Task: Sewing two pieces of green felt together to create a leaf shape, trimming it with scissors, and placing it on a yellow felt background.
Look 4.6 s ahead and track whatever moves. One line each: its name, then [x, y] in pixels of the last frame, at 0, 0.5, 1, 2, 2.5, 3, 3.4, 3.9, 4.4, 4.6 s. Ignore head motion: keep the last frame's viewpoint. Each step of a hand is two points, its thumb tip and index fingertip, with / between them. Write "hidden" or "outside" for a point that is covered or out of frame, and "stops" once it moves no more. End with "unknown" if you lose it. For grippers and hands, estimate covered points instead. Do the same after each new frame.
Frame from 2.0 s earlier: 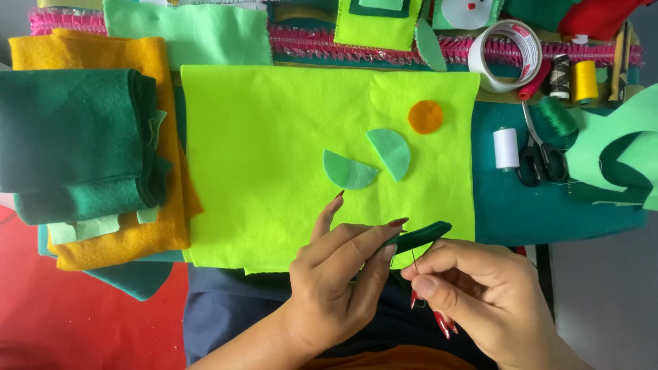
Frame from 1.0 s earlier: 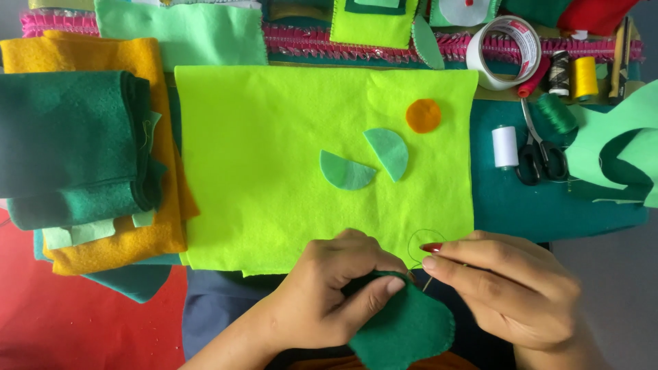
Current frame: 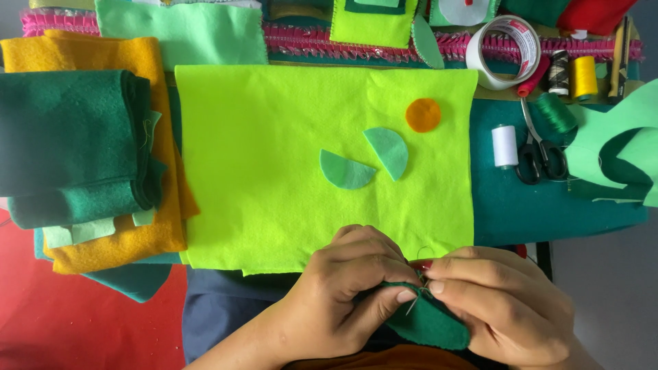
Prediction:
dark green felt leaf: [422, 319] [397, 271] [399, 243] [403, 293] [384, 316] [381, 317] [380, 305] [400, 256] [411, 248] [413, 248]
sewing needle with green thread: [415, 299] [413, 280] [399, 294] [457, 237] [491, 200] [527, 190] [618, 204] [426, 304] [406, 276] [406, 276]
left hand: [413, 292]/[419, 287] [407, 268]/[410, 262] [382, 243]/[387, 236] [395, 266]/[399, 256] [390, 274]/[394, 273] [386, 273]/[392, 271] [379, 262]/[387, 256] [388, 254]/[387, 252] [397, 270]/[398, 265] [397, 272]/[397, 265]
right hand: [427, 294]/[435, 282] [406, 269]/[410, 265] [409, 303]/[404, 302] [453, 247]/[426, 245] [491, 203]/[468, 217] [528, 192]/[507, 197] [626, 206]/[596, 232] [435, 311]/[435, 306] [410, 291]/[402, 306] [412, 295]/[402, 304]

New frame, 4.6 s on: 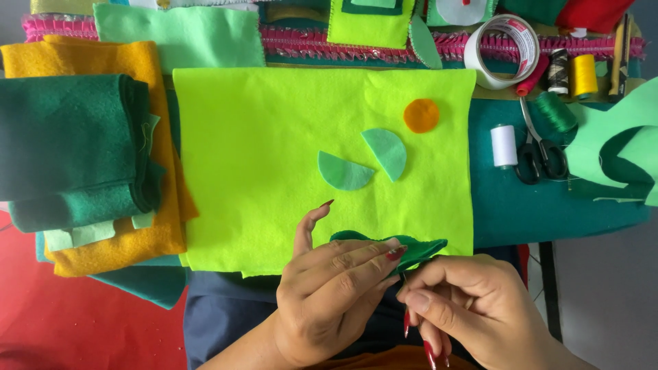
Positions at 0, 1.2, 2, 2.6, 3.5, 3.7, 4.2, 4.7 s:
dark green felt leaf: [409, 250] [410, 314] [396, 307] [395, 262] [401, 250] [393, 277] [378, 315] [388, 281]
sewing needle with green thread: [404, 277] [412, 291] [404, 284] [402, 274] [400, 264] [426, 236] [448, 217] [467, 217]
left hand: [393, 273]/[394, 266] [391, 286]/[403, 292] [395, 276]/[397, 274] [374, 249]/[376, 250] [382, 260]/[386, 257] [384, 264]/[383, 261] [383, 275]/[387, 271] [380, 251]/[382, 244]
right hand: [410, 296]/[400, 305] [428, 272]/[413, 271] [417, 285]/[412, 272] [408, 345]/[409, 342] [422, 270]/[411, 271] [421, 252]/[410, 234] [456, 210]/[447, 214] [626, 307]/[589, 312]

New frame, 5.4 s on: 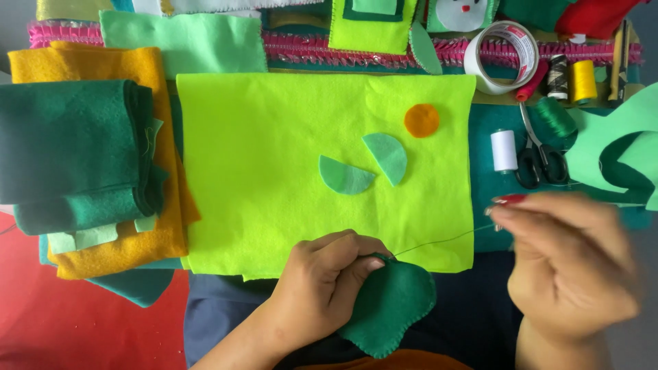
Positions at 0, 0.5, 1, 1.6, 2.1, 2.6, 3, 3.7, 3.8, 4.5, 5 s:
dark green felt leaf: [388, 303] [414, 296] [413, 299] [414, 299] [404, 272] [401, 243] [386, 240] [394, 325] [391, 328] [412, 319] [413, 322]
sewing needle with green thread: [497, 223] [416, 277] [410, 278] [405, 282] [413, 284] [397, 294] [401, 279] [512, 230] [546, 227] [416, 296] [414, 298]
left hand: [376, 257]/[388, 254] [394, 267]/[403, 269] [393, 275]/[405, 273] [396, 274]/[401, 271] [400, 271]/[404, 266] [382, 253]/[388, 251] [387, 270]/[396, 267] [398, 296]/[400, 289] [395, 297]/[400, 292] [397, 304]/[402, 300] [395, 303]/[403, 301]
right hand: [512, 215]/[499, 216] [435, 254]/[421, 257] [433, 256]/[417, 258] [442, 276]/[427, 263] [427, 304]/[417, 300] [413, 308]/[407, 300] [418, 293]/[405, 288] [501, 241]/[478, 247] [534, 233]/[518, 246] [435, 276]/[424, 276] [420, 281]/[420, 276]

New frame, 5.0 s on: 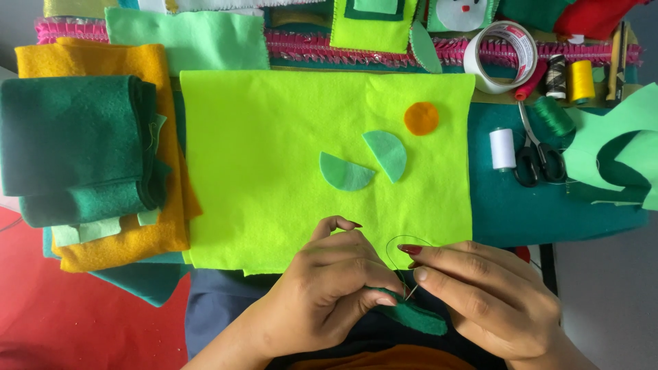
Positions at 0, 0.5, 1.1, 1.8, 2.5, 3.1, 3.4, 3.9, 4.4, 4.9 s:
dark green felt leaf: [410, 313] [416, 313] [394, 277] [397, 254] [366, 243] [360, 244] [361, 246] [380, 283] [392, 317] [398, 332]
sewing needle with green thread: [412, 292] [412, 301] [408, 277] [421, 298] [393, 286] [398, 282] [398, 275] [579, 240] [497, 269] [425, 293]
left hand: [393, 296]/[401, 294] [403, 294]/[408, 293] [399, 272]/[399, 272] [376, 254]/[383, 254] [378, 268]/[385, 261] [379, 274]/[389, 271] [379, 268]/[387, 269] [367, 260]/[375, 265] [405, 299]/[395, 279] [396, 316]/[398, 300]
right hand: [418, 275]/[418, 270] [402, 298]/[414, 279] [413, 276]/[407, 280] [423, 301]/[447, 283] [402, 299]/[398, 292] [407, 290]/[427, 277] [407, 287]/[401, 271] [573, 241]/[567, 249] [605, 337]/[587, 323] [438, 273]/[435, 272]

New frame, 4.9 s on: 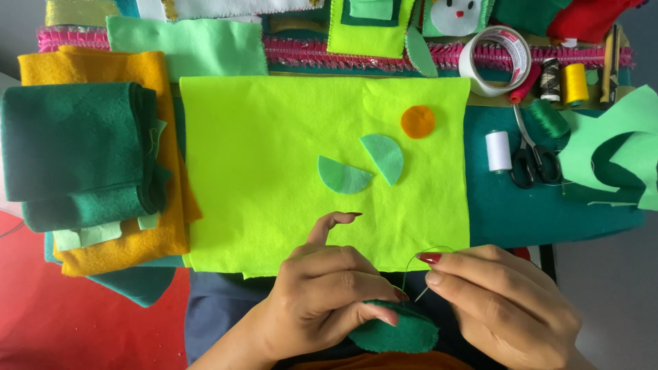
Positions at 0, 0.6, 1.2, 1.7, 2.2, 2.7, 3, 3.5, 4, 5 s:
dark green felt leaf: [396, 331] [393, 333] [408, 327] [411, 329] [407, 309] [414, 275] [399, 264] [357, 241] [352, 240] [390, 269]
sewing needle with green thread: [423, 293] [410, 303] [408, 302] [409, 308] [399, 298] [410, 294] [440, 332] [398, 289] [400, 275] [437, 294]
left hand: [394, 316]/[395, 299] [394, 313]/[393, 295] [399, 331]/[394, 309] [393, 317]/[397, 312] [393, 303]/[396, 296] [398, 279]/[400, 274] [385, 264]/[381, 261] [378, 273]/[389, 267] [385, 272]/[383, 278] [376, 261]/[382, 258]
right hand: [435, 273]/[431, 272] [439, 283]/[419, 287] [414, 290]/[413, 282] [407, 306]/[414, 289] [448, 301]/[452, 291] [411, 305]/[404, 315] [438, 327]/[419, 320] [410, 296]/[405, 294] [409, 280]/[411, 268] [459, 320]/[455, 314]

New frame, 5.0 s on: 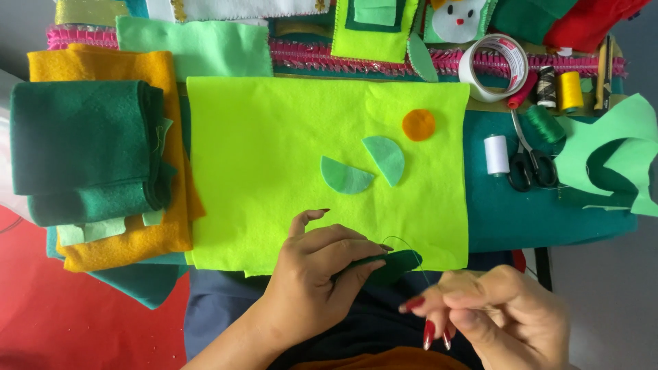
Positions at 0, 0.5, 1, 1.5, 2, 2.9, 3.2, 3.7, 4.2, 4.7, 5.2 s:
dark green felt leaf: [391, 267] [399, 306] [401, 310] [402, 317] [394, 293] [357, 239] [355, 237] [393, 278] [389, 285] [392, 276] [386, 288]
sewing needle with green thread: [436, 291] [459, 303] [409, 289] [405, 296] [394, 287] [398, 276] [405, 271] [456, 261] [488, 271] [548, 325] hidden
left hand: [377, 259]/[382, 256] [393, 295]/[399, 291] [391, 297]/[399, 294] [391, 303]/[399, 299] [391, 284]/[390, 278] [381, 264]/[394, 257] [382, 269]/[393, 266] [379, 270]/[390, 266] [380, 266]/[390, 264] [377, 264]/[387, 266] [387, 257]/[391, 246]
right hand: [458, 316]/[454, 310] [449, 273]/[454, 273] [432, 266]/[415, 267] [408, 279]/[406, 274] [445, 287]/[448, 274] [404, 277]/[432, 260] [407, 274]/[406, 247] [456, 264]/[449, 263] [514, 265]/[496, 268] [544, 314]/[561, 320] [536, 360]/[499, 364]

